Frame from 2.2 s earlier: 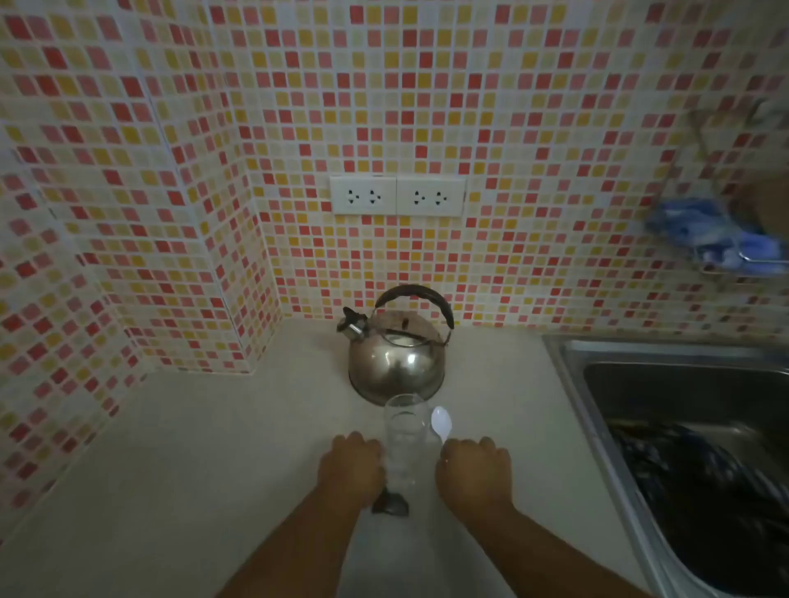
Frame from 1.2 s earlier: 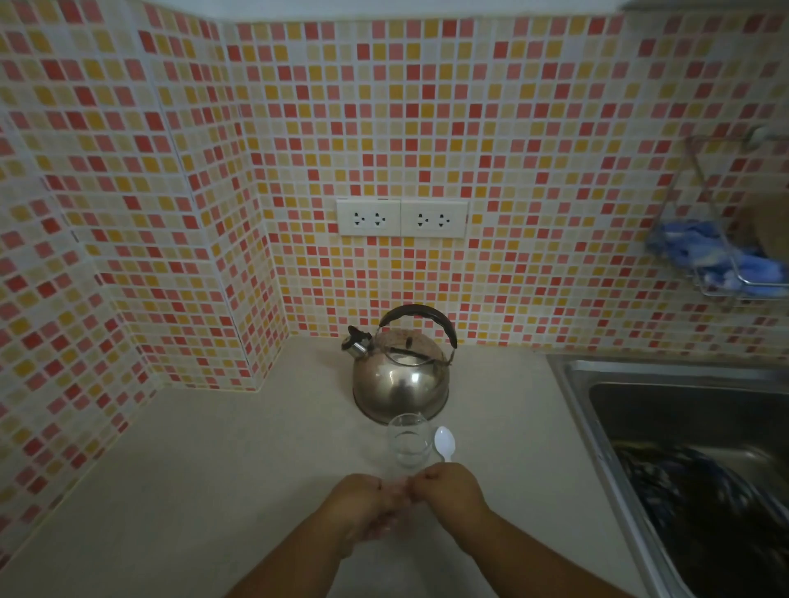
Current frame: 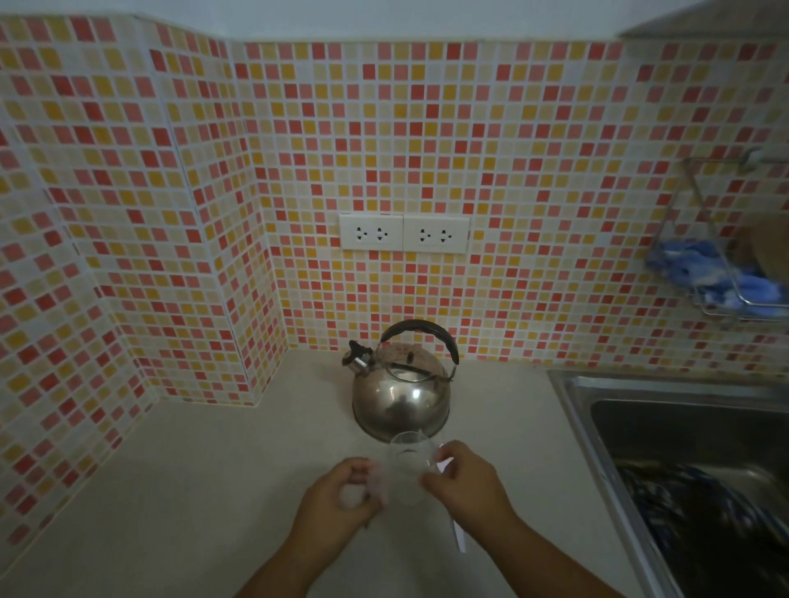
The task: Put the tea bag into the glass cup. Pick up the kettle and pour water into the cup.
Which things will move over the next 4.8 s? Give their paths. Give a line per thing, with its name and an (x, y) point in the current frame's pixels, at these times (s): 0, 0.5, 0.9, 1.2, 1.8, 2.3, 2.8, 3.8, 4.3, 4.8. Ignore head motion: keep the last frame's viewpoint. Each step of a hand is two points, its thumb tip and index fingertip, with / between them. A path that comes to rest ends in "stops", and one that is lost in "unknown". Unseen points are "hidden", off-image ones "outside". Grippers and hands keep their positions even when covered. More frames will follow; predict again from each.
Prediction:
small clear plastic tea packet: (367, 487) (412, 431) (417, 448) (417, 449) (415, 423) (427, 515) (414, 545) (412, 537) stops
steel kettle with black handle: (401, 392) (401, 392) (401, 392) (401, 392) (401, 392) (401, 392) (401, 392) (400, 397) (410, 384) (483, 392)
left hand: (383, 504)/(379, 470) (394, 428)/(409, 416) (397, 429)/(416, 417) (402, 426)/(420, 417) (418, 443)/(405, 415) (420, 494)/(417, 500) (400, 516)/(399, 511) (373, 344)/(359, 324) (365, 345)/(366, 336) (410, 354)/(409, 337)
right hand: (421, 476)/(430, 463) (413, 469)/(430, 432) (412, 468)/(431, 432) (414, 467)/(431, 432) (426, 450)/(430, 403) (433, 502)/(436, 500) (427, 511)/(441, 510) (410, 353)/(407, 313) (419, 337)/(412, 303) (479, 306)/(442, 289)

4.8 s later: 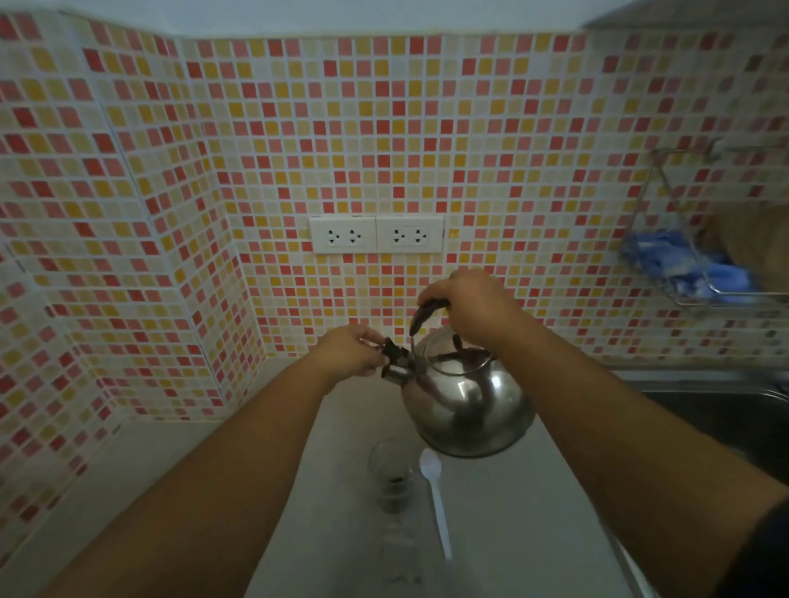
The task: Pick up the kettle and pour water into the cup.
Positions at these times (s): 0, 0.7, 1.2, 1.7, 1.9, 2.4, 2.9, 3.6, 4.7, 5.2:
steel kettle with black handle: (464, 393) (491, 445) (489, 445) (490, 440) (491, 441) (494, 441) (496, 429) (415, 368) (384, 387) (383, 383)
left hand: (386, 361)/(385, 343) (396, 426)/(392, 414) (396, 433)/(390, 422) (398, 430)/(391, 418) (398, 429)/(391, 417) (399, 429)/(392, 417) (393, 397)/(393, 385) (365, 334)/(357, 312) (357, 362)/(323, 347) (347, 394)/(330, 372)
right hand: (454, 308)/(416, 292) (447, 361)/(407, 355) (436, 367)/(399, 364) (433, 364)/(398, 361) (434, 362)/(399, 360) (433, 366)/(399, 359) (462, 342)/(423, 326) (421, 315)/(412, 281) (391, 329)/(382, 313) (427, 443)/(438, 446)

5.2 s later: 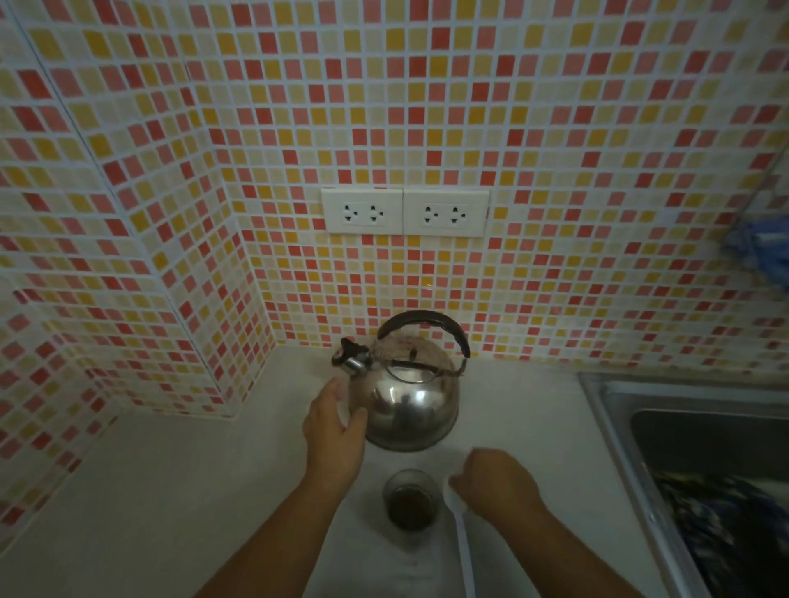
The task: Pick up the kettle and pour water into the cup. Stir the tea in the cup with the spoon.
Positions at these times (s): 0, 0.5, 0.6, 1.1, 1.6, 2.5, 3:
white plastic spoon: (462, 536) (471, 461) (461, 446) (412, 475) (419, 477) (420, 479) (427, 482)
left hand: (360, 407)/(341, 378) (425, 539)/(405, 454) (430, 550)/(407, 464) stops
right hand: (453, 470)/(466, 471) (474, 482)/(484, 485) (468, 460)/(477, 463) (420, 487)/(414, 476) (421, 478)/(411, 479) (418, 477)/(412, 481) (422, 473)/(421, 478)

